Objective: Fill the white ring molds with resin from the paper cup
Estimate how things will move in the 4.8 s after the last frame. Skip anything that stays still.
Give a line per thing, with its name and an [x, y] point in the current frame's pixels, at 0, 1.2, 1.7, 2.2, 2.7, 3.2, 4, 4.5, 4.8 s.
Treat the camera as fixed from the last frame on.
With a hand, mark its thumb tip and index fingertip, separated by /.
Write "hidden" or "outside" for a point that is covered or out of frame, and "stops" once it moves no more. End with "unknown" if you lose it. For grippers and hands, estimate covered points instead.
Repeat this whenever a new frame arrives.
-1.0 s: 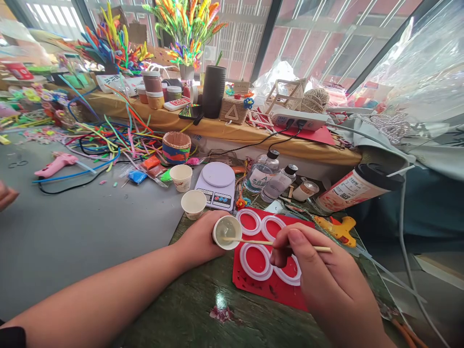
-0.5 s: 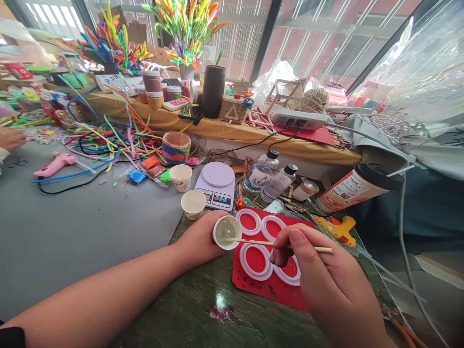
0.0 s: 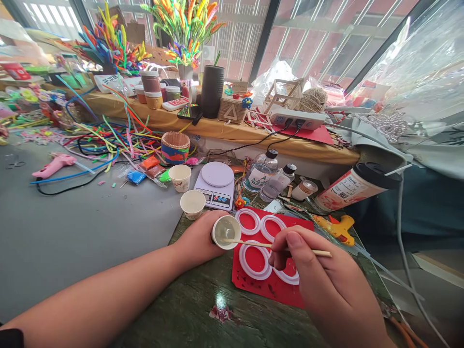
wooden stirring stick: [277, 246] [276, 251] [285, 277] [278, 261] [269, 241] [262, 233] [260, 235] [268, 223] [266, 232]
right hand: [289, 228]/[276, 256] [301, 241]/[271, 260] [320, 268]/[272, 276] [287, 233]/[273, 267] [276, 220]/[265, 247] [270, 214]/[263, 243] [269, 216]/[266, 246] [275, 212]/[266, 239] [276, 207]/[269, 235]

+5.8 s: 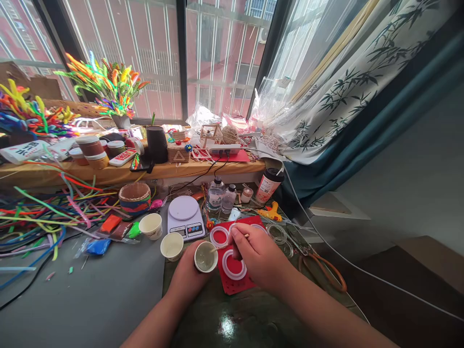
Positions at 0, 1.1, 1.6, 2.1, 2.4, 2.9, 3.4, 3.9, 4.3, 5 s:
wooden stirring stick: [228, 245] [228, 246] [224, 249] [237, 245] [238, 248] [238, 255] [236, 255] [234, 250] [247, 255] [234, 237]
left hand: [212, 265]/[214, 249] [211, 263]/[211, 247] [211, 263]/[211, 247] [213, 266]/[212, 250] [212, 266]/[210, 246] [217, 269]/[212, 250] [222, 269]/[212, 253] [224, 272]/[211, 254] [218, 269]/[209, 250] [215, 270]/[208, 247]
right hand: [227, 232]/[231, 252] [228, 228]/[231, 247] [227, 229]/[230, 247] [233, 249]/[233, 241] [236, 258]/[238, 258] [242, 264]/[237, 262] [250, 260]/[238, 254] [242, 263]/[236, 254] [256, 261]/[248, 249] [238, 233]/[231, 236]

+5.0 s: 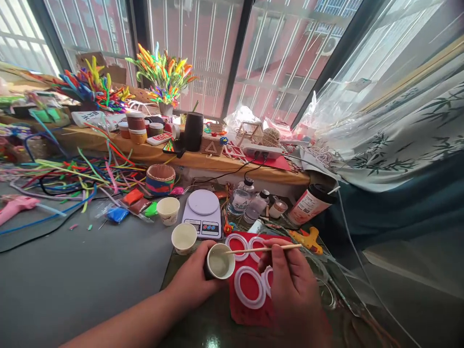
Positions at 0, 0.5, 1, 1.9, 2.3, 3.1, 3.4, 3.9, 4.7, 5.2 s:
wooden stirring stick: [262, 249] [262, 272] [273, 272] [275, 276] [277, 275] [275, 276] [273, 280] [274, 283] [274, 269] [267, 271]
right hand: [270, 245]/[257, 246] [276, 271]/[261, 272] [275, 276]/[262, 276] [280, 277]/[265, 277] [282, 276]/[268, 277] [279, 278]/[267, 279] [279, 278]/[267, 281] [280, 279]/[269, 285] [282, 270]/[263, 274] [277, 273]/[258, 278]

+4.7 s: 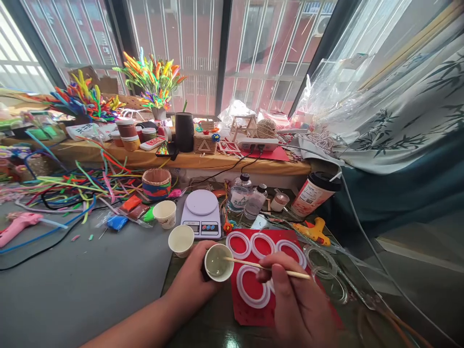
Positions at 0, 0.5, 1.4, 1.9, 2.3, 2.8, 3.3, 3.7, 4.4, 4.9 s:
wooden stirring stick: [266, 268] [259, 271] [262, 276] [263, 273] [264, 273] [264, 274] [262, 265] [273, 249] [303, 251] [265, 256]
right hand: [273, 269]/[256, 274] [267, 272]/[250, 278] [268, 270]/[253, 284] [267, 273]/[254, 289] [267, 272]/[254, 285] [269, 274]/[255, 287] [276, 250]/[261, 264] [308, 235]/[298, 248] [347, 246]/[332, 256] [281, 236]/[271, 253]

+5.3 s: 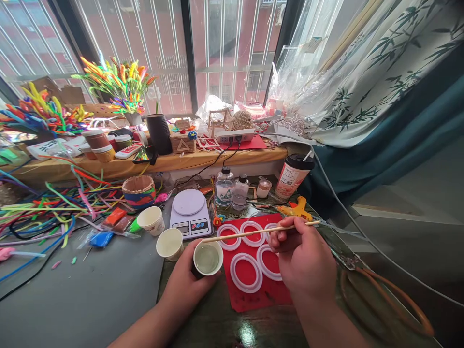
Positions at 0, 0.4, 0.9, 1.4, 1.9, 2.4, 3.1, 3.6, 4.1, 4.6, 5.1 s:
wooden stirring stick: [260, 232] [271, 232] [253, 252] [273, 240] [253, 255] [257, 236] [246, 259] [253, 254] [253, 258] [252, 257] [248, 260]
right hand: [291, 213]/[283, 227] [306, 218]/[296, 231] [262, 235]/[256, 253] [302, 225]/[297, 237] [265, 242]/[257, 257] [286, 218]/[278, 229] [254, 247]/[245, 259] [256, 255]/[249, 270] [255, 250]/[245, 265] [255, 249]/[244, 262] [258, 248]/[247, 262]

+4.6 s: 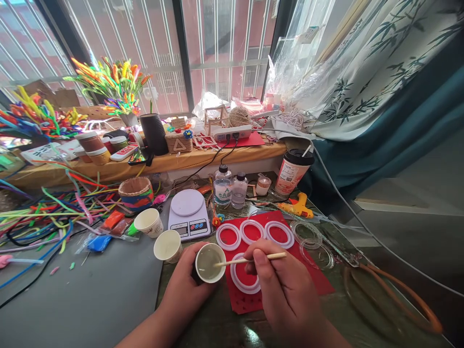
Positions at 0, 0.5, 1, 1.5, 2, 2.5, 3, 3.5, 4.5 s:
right hand: [253, 251]/[242, 265] [256, 250]/[245, 265] [255, 249]/[243, 261] [256, 252]/[244, 265] [256, 246]/[244, 258] [255, 250]/[244, 264] [256, 249]/[245, 265] [256, 250]/[244, 265] [251, 258]/[231, 270]

